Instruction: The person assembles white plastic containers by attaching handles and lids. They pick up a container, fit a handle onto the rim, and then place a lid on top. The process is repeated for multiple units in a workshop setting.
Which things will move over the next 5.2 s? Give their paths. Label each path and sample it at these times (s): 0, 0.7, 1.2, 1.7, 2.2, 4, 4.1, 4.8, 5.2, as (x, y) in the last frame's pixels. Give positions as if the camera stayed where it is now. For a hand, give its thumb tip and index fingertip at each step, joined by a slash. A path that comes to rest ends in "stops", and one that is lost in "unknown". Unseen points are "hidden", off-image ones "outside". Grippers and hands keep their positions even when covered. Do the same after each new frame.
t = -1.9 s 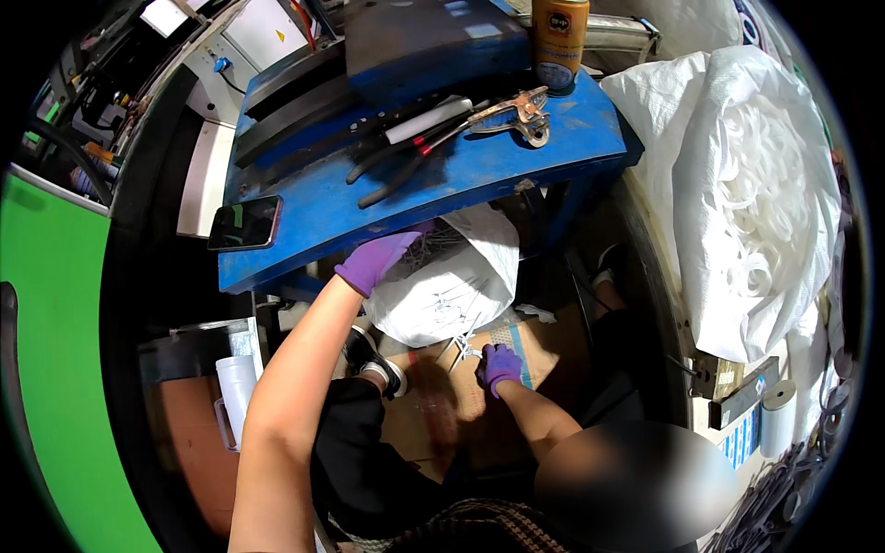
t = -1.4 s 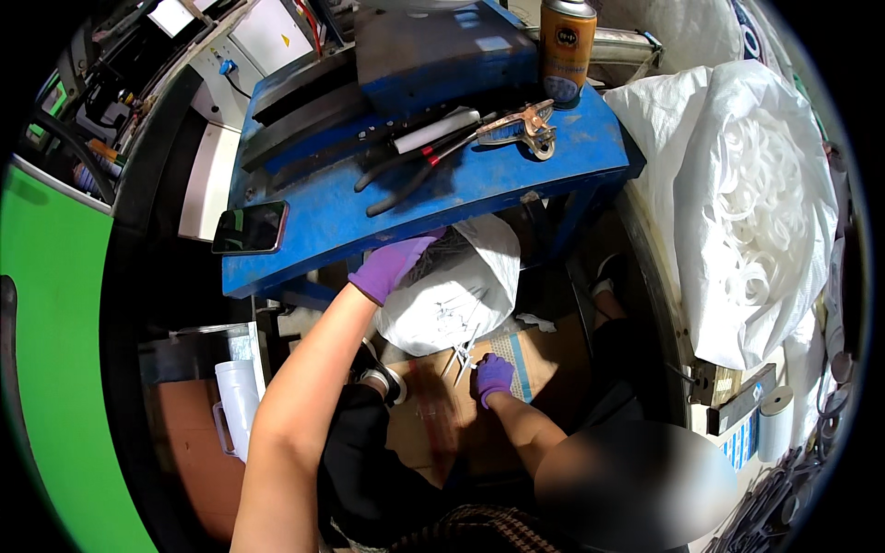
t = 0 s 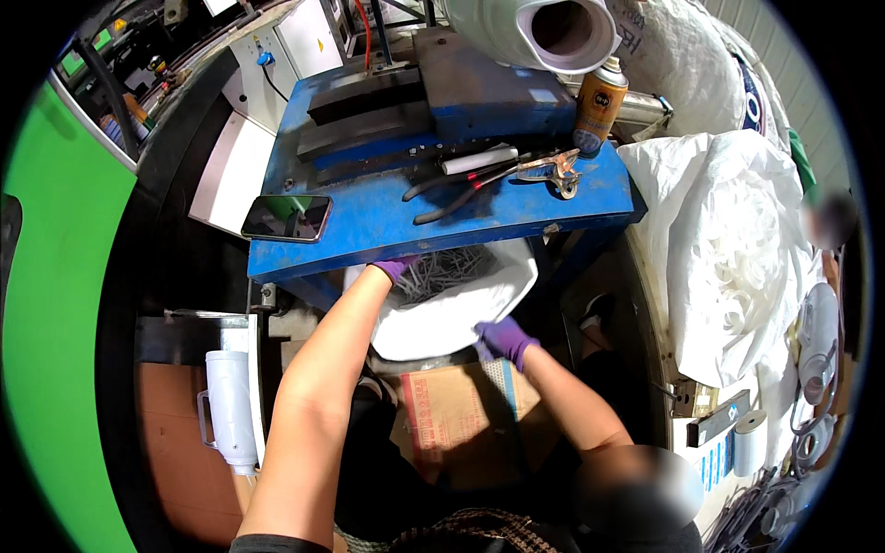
white sack of plastic scraps: (449, 297) (429, 299) stops
white plastic jug body: (231, 406) (231, 406) (240, 398) (213, 460) (197, 450) (457, 377) (456, 378) (470, 387) (494, 398)
thin plastic sprue: hidden hidden hidden (184, 462) (174, 422) (512, 409) (513, 409) hidden hidden
left hand: (427, 217)/(422, 201) (288, 361)/(300, 339) (248, 444)/(254, 443) (201, 461)/(183, 466) (197, 424)/(164, 411) (522, 421)/(520, 393) (519, 417)/(517, 389) (502, 405)/(483, 382) (516, 420)/(502, 391)
right hand: (471, 326)/(476, 334) (449, 423)/(450, 428) (508, 436)/(511, 440) (506, 456)/(506, 446) (530, 474)/(528, 457) (491, 452)/(487, 422) (490, 456)/(485, 420) (748, 264)/(749, 264) (741, 272)/(759, 276)

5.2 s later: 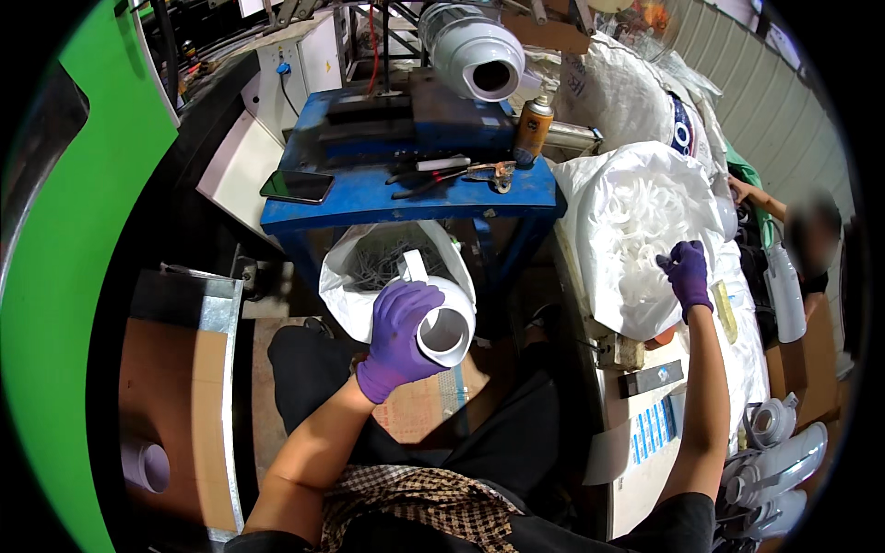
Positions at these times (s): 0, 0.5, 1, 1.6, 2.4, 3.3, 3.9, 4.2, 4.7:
white plastic jug body: (437, 315) (429, 326) (416, 329) (425, 336) (443, 320) (560, 373) (573, 372) (622, 363) (335, 251)
white plastic jug body: (474, 53) (474, 53) (474, 53) (474, 53) (474, 53) (474, 53) (474, 53) (474, 53) (492, 60)
white gasket ring: hidden (550, 332) (454, 363) (466, 363) hidden hidden hidden hidden hidden
small blue and white sticker: hidden hidden hidden hidden hidden hidden (639, 326) (650, 310) (324, 157)
left hand: (454, 340)/(441, 299) (455, 355)/(444, 307) (464, 369)/(463, 327) (472, 370)/(475, 335) (453, 384)/(466, 359) (460, 448)/(480, 455) (475, 462)/(495, 476) (481, 475)/(497, 435) (291, 401)/(270, 365)
right hand: (658, 257)/(675, 259) (530, 352)/(547, 339) (458, 381)/(453, 367) (461, 379)/(462, 373) (439, 403)/(438, 394) (650, 420)/(656, 419) (649, 324)/(668, 307) (668, 285)/(662, 287) (483, 129)/(497, 110)

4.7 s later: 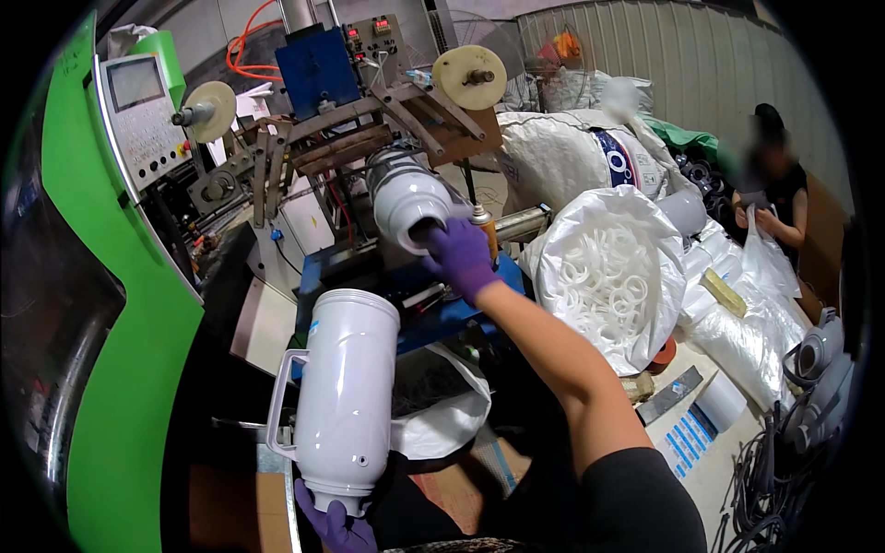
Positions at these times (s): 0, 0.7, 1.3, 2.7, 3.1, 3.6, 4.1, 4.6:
white plastic jug body: (346, 394) (386, 192) (396, 206) stops
white plastic jug body: (412, 205) (479, 475) (507, 468) (466, 481) (457, 472) (441, 476) (434, 485) (447, 478)
grey curved carry handle: hidden hidden hidden (787, 357) (437, 312) (414, 326) (535, 479) (411, 321)
left hand: (334, 507)/(312, 482) (415, 244)/(425, 229) (458, 470)/(461, 425) (434, 392)/(444, 387) (387, 379)/(427, 373) (403, 403)/(422, 382) (451, 474)/(458, 456) (361, 373)/(402, 368)
right hand: (425, 266)/(429, 246) (503, 505)/(521, 486) (579, 381)/(586, 335) (748, 395)/(751, 373) (514, 341)/(487, 353) (500, 357)/(457, 364) (465, 394)/(444, 400) (488, 369)/(464, 366)

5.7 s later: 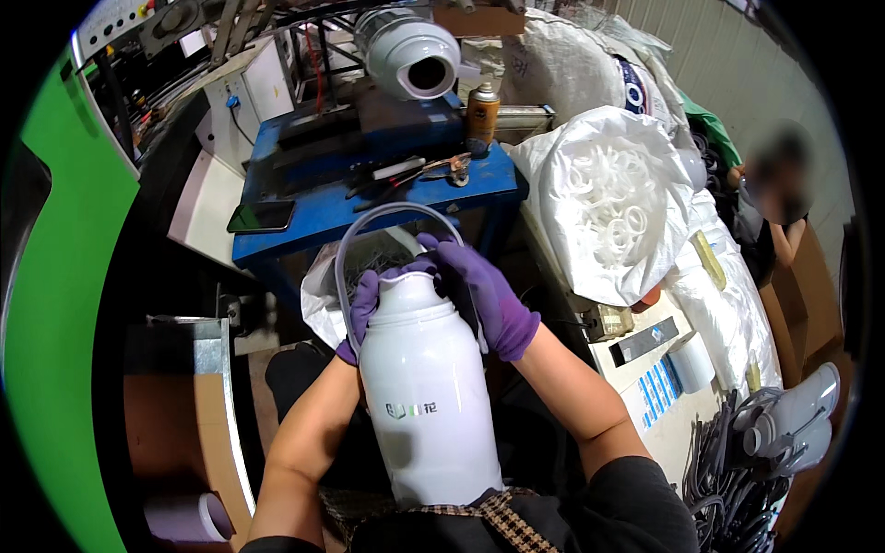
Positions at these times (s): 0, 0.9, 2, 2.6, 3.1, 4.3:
white plastic jug body: (426, 394) (781, 275) hidden hidden hidden hidden
white plastic jug body: (188, 517) hidden (188, 513) (183, 506) (325, 380) (388, 316)
grey curved carry handle: (397, 207) (769, 332) hidden hidden hidden hidden
left hand: (366, 266)/(422, 262) (414, 290)/(424, 293) (218, 525)/(234, 518) (181, 509)/(180, 505) (248, 479)/(199, 416) (456, 377)/(447, 340)
right hand: (454, 235)/(420, 246) (760, 327)/(750, 314) outside outside (486, 364)/(489, 278) (446, 404)/(436, 377)

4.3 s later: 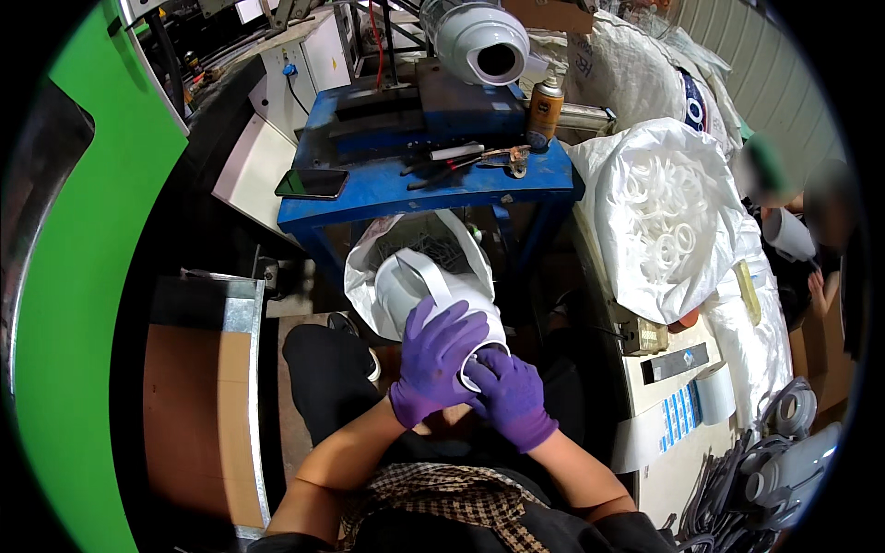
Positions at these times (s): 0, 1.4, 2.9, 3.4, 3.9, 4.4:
white plastic jug body: (431, 297) (446, 293) (557, 295) (606, 324) (610, 325) (627, 311)
small blue and white sticker: hidden hidden hidden hidden (658, 268) (656, 226)
left hand: (487, 368)/(485, 330) (466, 314)/(441, 268) (483, 446)/(506, 435) (533, 429)/(558, 441) (538, 426)/(565, 440) (571, 391)/(617, 362)
right hand: (472, 394)/(468, 366) (680, 226)/(691, 225) (663, 407)/(677, 400) (667, 406)/(671, 406) (660, 263)/(673, 257) (660, 226)/(654, 221)

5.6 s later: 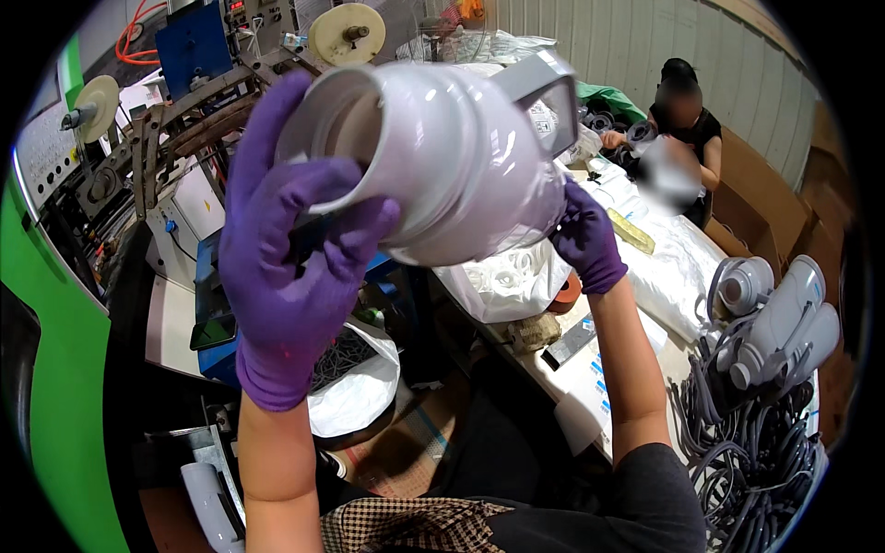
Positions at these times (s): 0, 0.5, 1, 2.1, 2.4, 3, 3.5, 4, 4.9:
white plastic jug body: (280, 165) (280, 165) (280, 165) (280, 165) (285, 157) (417, 440) (400, 440) (424, 438) (416, 441)
white plastic jug body: (442, 163) (371, 295) (394, 222) (235, 381) (217, 349) (277, 202) (280, 153) (291, 164) (291, 164)
left hand: (376, 208)/(346, 173) (314, 383)/(223, 320) (386, 283)/(324, 213) (216, 473)/(214, 448) (226, 451)/(207, 434) (301, 271)/(281, 237) (319, 222)/(333, 186) (400, 474)/(423, 424) (391, 457)/(419, 426)
right hand: (545, 219)/(543, 182) (518, 236)/(515, 214) (580, 217)/(580, 201) (349, 338)/(334, 301) (309, 221)/(318, 196) (428, 464)/(436, 443) (423, 447)/(407, 431) (495, 302)/(502, 279) (650, 480)/(651, 479)

